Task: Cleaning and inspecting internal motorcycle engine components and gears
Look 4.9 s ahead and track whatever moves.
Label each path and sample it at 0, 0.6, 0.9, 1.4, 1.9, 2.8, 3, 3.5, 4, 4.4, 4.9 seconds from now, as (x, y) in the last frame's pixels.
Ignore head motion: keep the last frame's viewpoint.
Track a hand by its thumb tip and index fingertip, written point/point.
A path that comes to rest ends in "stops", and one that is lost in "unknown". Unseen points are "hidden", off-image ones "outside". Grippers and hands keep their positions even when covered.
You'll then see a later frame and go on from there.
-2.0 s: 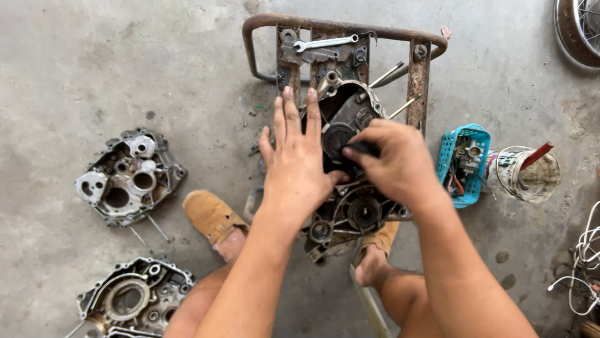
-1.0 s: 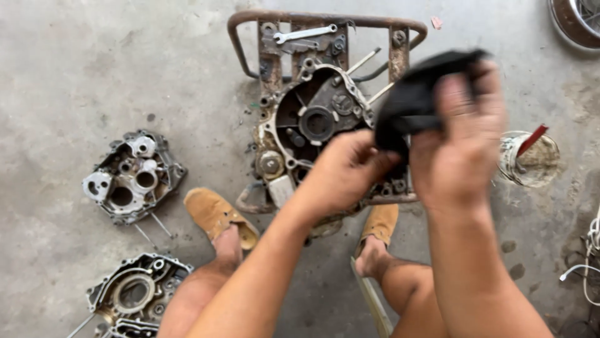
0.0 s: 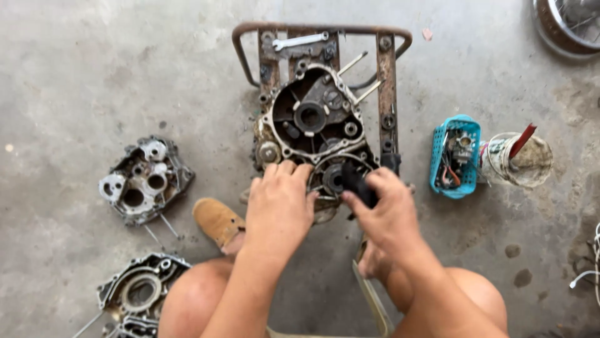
black cleaning rag: (364, 186) (371, 203) (365, 201) (370, 199) (364, 194) (363, 196) (364, 196) (366, 199) (348, 181) (346, 181) (303, 203)
left hand: (313, 198)/(308, 172) (318, 198)/(315, 174) (316, 195)/(320, 178) (319, 190)/(318, 178) (318, 187)/(316, 179) (324, 181)/(315, 178) (321, 184)/(316, 178) (320, 190)/(315, 178) (317, 188)/(315, 174) (332, 186)/(331, 174) (307, 149)/(305, 144)
right hand: (341, 199)/(363, 197) (328, 214)/(329, 195) (333, 213)/(331, 185) (333, 211)/(330, 202) (337, 203)/(332, 190) (337, 205)/(327, 188) (351, 213)/(336, 197) (377, 202)/(368, 199) (351, 188)/(350, 186) (349, 177)/(341, 170) (292, 229)/(295, 221)

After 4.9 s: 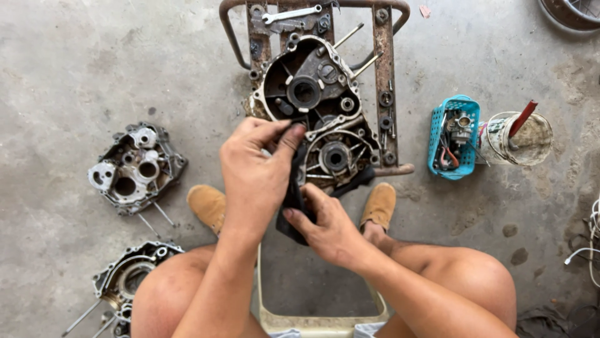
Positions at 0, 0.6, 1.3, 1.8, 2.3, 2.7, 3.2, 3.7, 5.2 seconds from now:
black cleaning rag: (296, 188) (328, 203) (357, 178) (356, 177) (351, 178) (341, 167) (345, 173) (344, 171) (362, 179)
left hand: (298, 129)/(297, 125) (302, 201)/(292, 197) (320, 182)/(309, 165) (329, 187)/(308, 167) (329, 188)/(310, 167) (322, 173)/(312, 167) (318, 178)/(311, 166) (319, 179)/(310, 163) (329, 184)/(310, 165)
right hand: (287, 215)/(289, 206) (331, 198)/(329, 197) (352, 167)/(355, 162) (352, 160)/(351, 153) (348, 159)/(344, 153) (329, 164)/(332, 158) (331, 164)/(329, 155) (337, 155)/(340, 153) (355, 161)/(355, 158)

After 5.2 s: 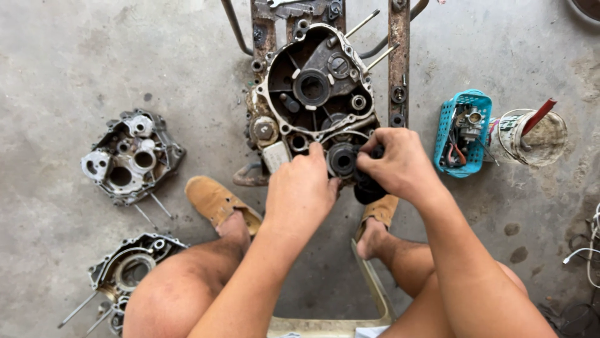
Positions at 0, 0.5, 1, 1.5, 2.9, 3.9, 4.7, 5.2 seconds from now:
black cleaning rag: (368, 178) (339, 163) (362, 178) (363, 178) (358, 176) (365, 180) (357, 179) (357, 180)
left hand: (334, 184)/(314, 163) (336, 183)/(320, 163) (332, 184)/(324, 164) (330, 179)/(321, 158) (332, 182)/(320, 160) (329, 180)/(320, 156) (331, 177)/(323, 156) (328, 173)/(322, 156)
right hand: (362, 160)/(363, 156) (340, 150)/(341, 145) (356, 161)/(355, 154) (361, 164)/(363, 157) (354, 164)/(353, 158) (359, 172)/(358, 160) (349, 173)/(349, 167) (347, 170)/(352, 165)

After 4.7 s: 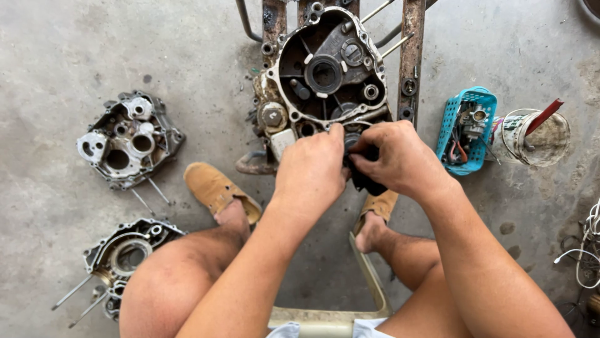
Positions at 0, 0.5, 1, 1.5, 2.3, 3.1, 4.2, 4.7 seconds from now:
black cleaning rag: (366, 171) (365, 172) (360, 168) (376, 172) (360, 164) (376, 168) (359, 182) (350, 212)
left hand: (339, 168)/(332, 146) (336, 164)/(331, 145) (334, 164)/(330, 145) (341, 174)/(330, 145) (338, 173)/(329, 144) (328, 163)/(337, 144) (346, 172)/(342, 174) (343, 190)/(333, 190)
right hand: (358, 165)/(358, 158) (356, 161)/(360, 157) (351, 156)/(356, 154) (364, 157)/(364, 149) (356, 163)/(358, 156) (365, 165)/(366, 154) (367, 156)/(369, 151) (349, 201)/(341, 196)

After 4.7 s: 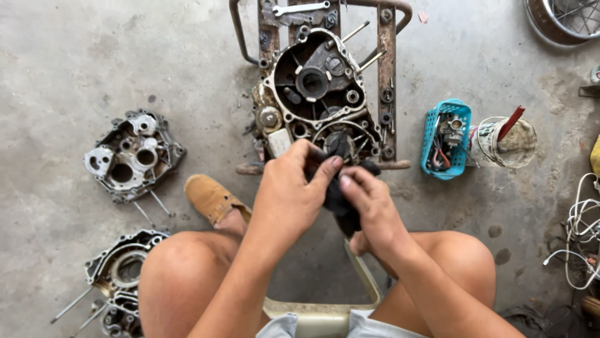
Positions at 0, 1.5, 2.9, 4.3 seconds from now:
black cleaning rag: (341, 190) (320, 199) (314, 171) (333, 183)
left hand: (333, 163)/(325, 167) (315, 173)/(304, 179) (288, 128)/(300, 144) (320, 173)/(322, 178)
right hand: (341, 183)/(334, 182) (320, 213)/(321, 219) (305, 207)/(310, 205) (319, 205)/(317, 207)

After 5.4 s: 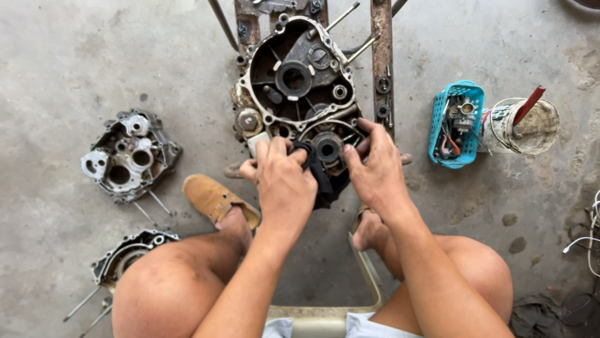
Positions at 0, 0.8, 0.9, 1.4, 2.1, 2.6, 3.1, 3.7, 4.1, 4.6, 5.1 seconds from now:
black cleaning rag: (321, 178) (325, 181) (323, 182) (318, 181) (320, 178) (335, 186) (332, 179) (336, 185) (342, 186) (332, 186) (356, 205)
left hand: (307, 168)/(308, 165) (313, 174)/(317, 174) (314, 173)/(314, 172) (307, 158)/(302, 157) (312, 154)/(305, 158) (323, 169)/(331, 179) (329, 179)/(332, 187) (330, 181)/(336, 166) (335, 182)/(343, 169) (319, 180)/(321, 166) (349, 203)/(356, 203)

